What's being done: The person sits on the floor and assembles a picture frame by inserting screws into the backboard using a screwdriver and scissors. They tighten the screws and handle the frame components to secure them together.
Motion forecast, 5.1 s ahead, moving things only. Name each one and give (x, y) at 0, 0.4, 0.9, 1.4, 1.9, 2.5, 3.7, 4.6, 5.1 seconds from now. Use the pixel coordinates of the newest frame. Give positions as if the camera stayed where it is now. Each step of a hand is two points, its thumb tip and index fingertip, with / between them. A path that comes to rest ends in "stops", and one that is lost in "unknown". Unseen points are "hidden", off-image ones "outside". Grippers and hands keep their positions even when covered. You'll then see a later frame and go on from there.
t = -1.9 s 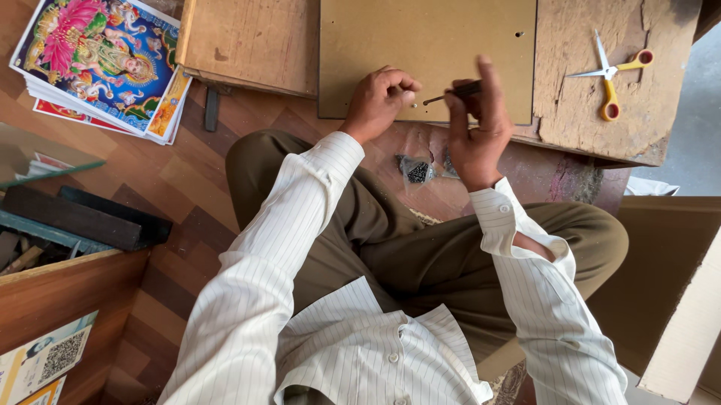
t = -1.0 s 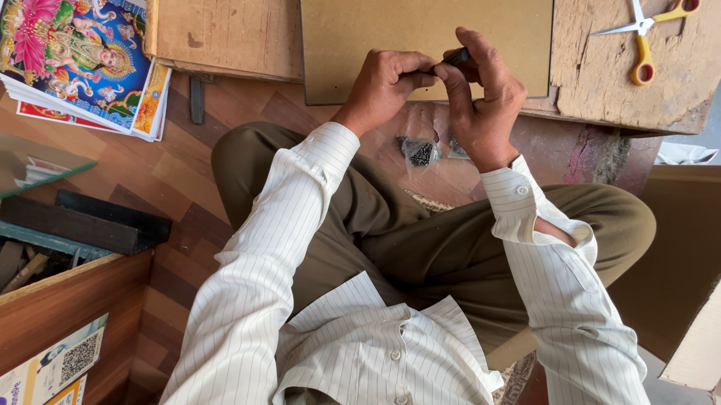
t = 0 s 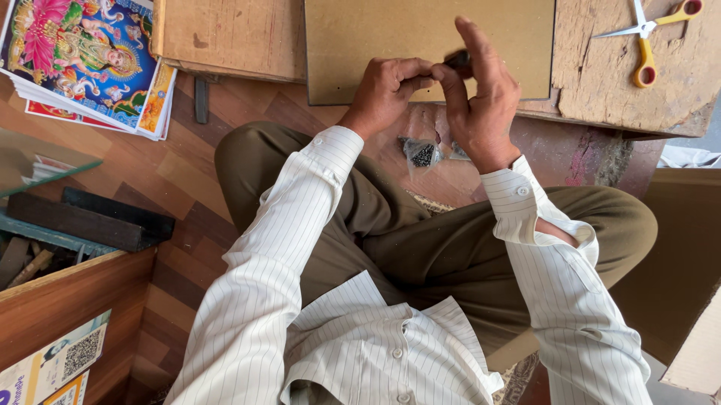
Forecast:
black-handled screwdriver: (455, 61) (459, 59) (467, 62) (462, 60) (458, 53) (437, 63) (445, 48) (447, 54) (447, 54)
right hand: (438, 63)/(460, 36) (436, 57)/(457, 46) (443, 56)/(462, 52) (440, 52)/(456, 45) (445, 43)/(463, 44) (445, 48)/(453, 36) (435, 48)/(448, 38) (439, 53)/(448, 47) (439, 52)/(446, 35)

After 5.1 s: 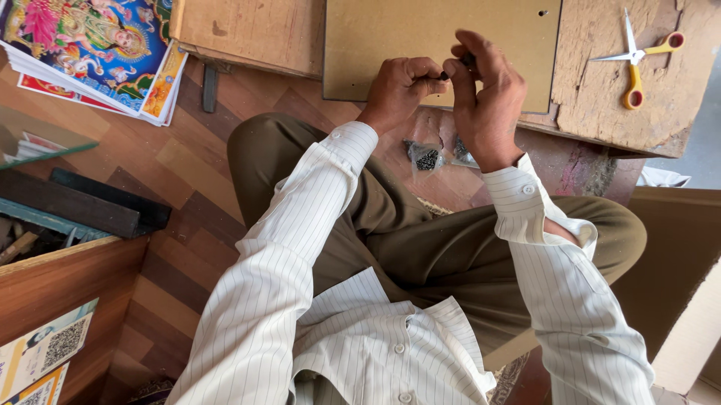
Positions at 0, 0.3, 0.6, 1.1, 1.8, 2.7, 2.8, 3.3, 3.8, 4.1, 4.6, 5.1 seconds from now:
right hand: (454, 61)/(462, 45) (453, 63)/(458, 52) (449, 60)/(462, 58) (450, 54)/(467, 57) (457, 66)/(465, 52) (452, 57)/(475, 61) (449, 55)/(475, 63) (456, 53)/(477, 56) (459, 55)/(468, 51) (456, 51)/(475, 60) (460, 53)/(475, 46) (448, 60)/(457, 25)

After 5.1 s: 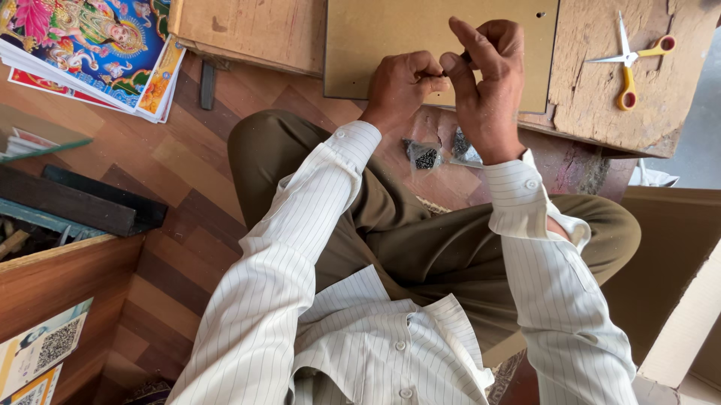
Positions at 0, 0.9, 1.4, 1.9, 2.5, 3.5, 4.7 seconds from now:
black-handled screwdriver: (464, 58) (473, 68) (502, 106) (490, 116) (486, 116) (428, 135) (408, 172)
left hand: (446, 81)/(434, 79) (438, 81)/(432, 80) (414, 78)/(413, 78) (411, 76)/(406, 79) (411, 81)/(414, 85) (377, 16)/(379, 22) (410, 88)/(415, 85)
right hand: (447, 58)/(457, 24) (476, 57)/(488, 21) (497, 95)/(501, 75) (494, 89)/(497, 71) (490, 89)/(493, 70) (420, 131)/(430, 89) (387, 165)/(390, 146)

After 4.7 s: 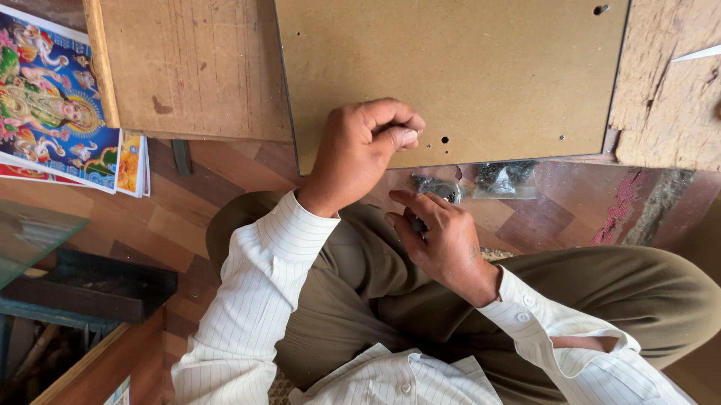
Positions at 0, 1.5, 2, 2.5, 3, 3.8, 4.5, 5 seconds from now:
black-handled screwdriver: (418, 225) (400, 221) (401, 219) (398, 222) (401, 218) (413, 203) (548, 162) (494, 165)
left hand: (409, 130)/(415, 127) (420, 139)/(415, 138) (417, 133)/(415, 130) (415, 136)/(414, 134) (414, 133)/(415, 131) (413, 129)/(416, 129) (449, 131)/(454, 109) (467, 133)/(469, 131)
right hand: (392, 218)/(393, 194) (380, 226)/(380, 204) (386, 220)/(380, 202) (383, 225)/(377, 206) (385, 218)/(381, 200) (394, 206)/(394, 185) (545, 144)/(550, 128) (484, 164)/(498, 154)

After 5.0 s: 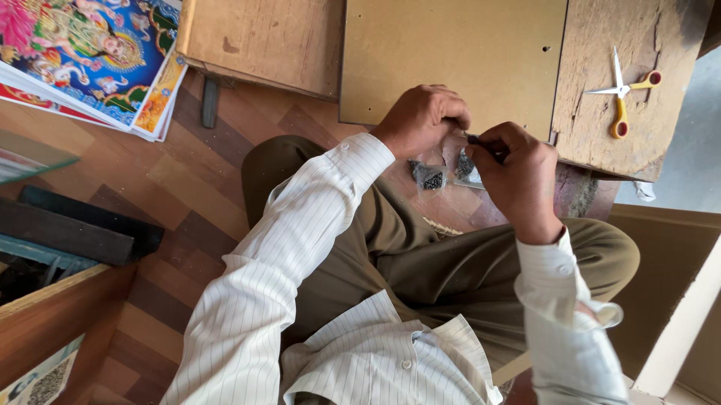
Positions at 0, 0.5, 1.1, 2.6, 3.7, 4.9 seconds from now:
black-handled screwdriver: (482, 143) (506, 150) (530, 161) (524, 157) (513, 151) (529, 141)
picture frame with brown backboard: (451, 62) (457, 62) (468, 61) stops
left hand: (459, 126)/(462, 123) (384, 89)/(357, 39) (465, 142)/(475, 127) (479, 146)/(488, 146) (477, 144)/(488, 143) (477, 135)/(485, 133)
right hand: (476, 142)/(486, 135) (507, 159)/(508, 147) (528, 168)/(529, 156) (526, 162)/(523, 156) (514, 166)/(512, 153) (515, 154)/(523, 144)

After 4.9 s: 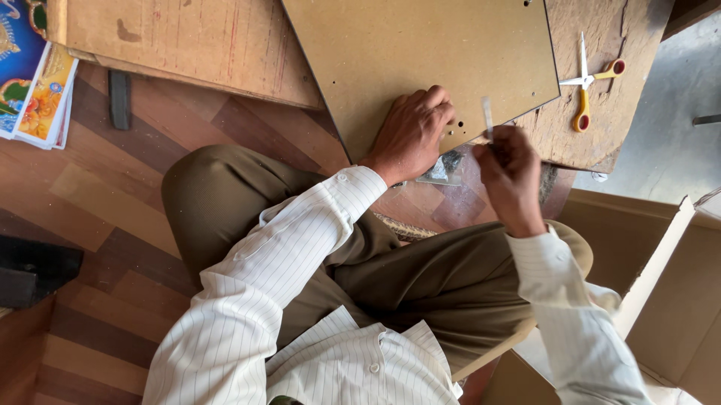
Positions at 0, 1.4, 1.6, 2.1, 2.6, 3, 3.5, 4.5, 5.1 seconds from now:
black-handled screwdriver: (491, 133) (458, 116) (460, 116) (475, 133) (467, 122) (503, 119) (472, 123) (536, 113) (576, 62)
picture frame with brown backboard: (426, 63) (426, 63) (426, 63) (426, 63) (426, 63) (426, 63) (426, 63) (428, 49) (437, 55)
left hand: (437, 127)/(446, 124) (426, 119)/(433, 120) (428, 119)/(434, 121) (433, 117)/(439, 121) (433, 102)/(439, 102) (435, 119)/(439, 107) (437, 119)/(439, 109) (422, 126)/(447, 121) (322, 123)/(360, 96)
right hand: (477, 147)/(485, 135) (456, 133)/(463, 129) (458, 133)/(466, 126) (462, 136)/(465, 128) (461, 134)/(463, 128) (491, 127)/(486, 129) (460, 134)/(458, 137) (520, 113)/(522, 116) (541, 68)/(557, 65)

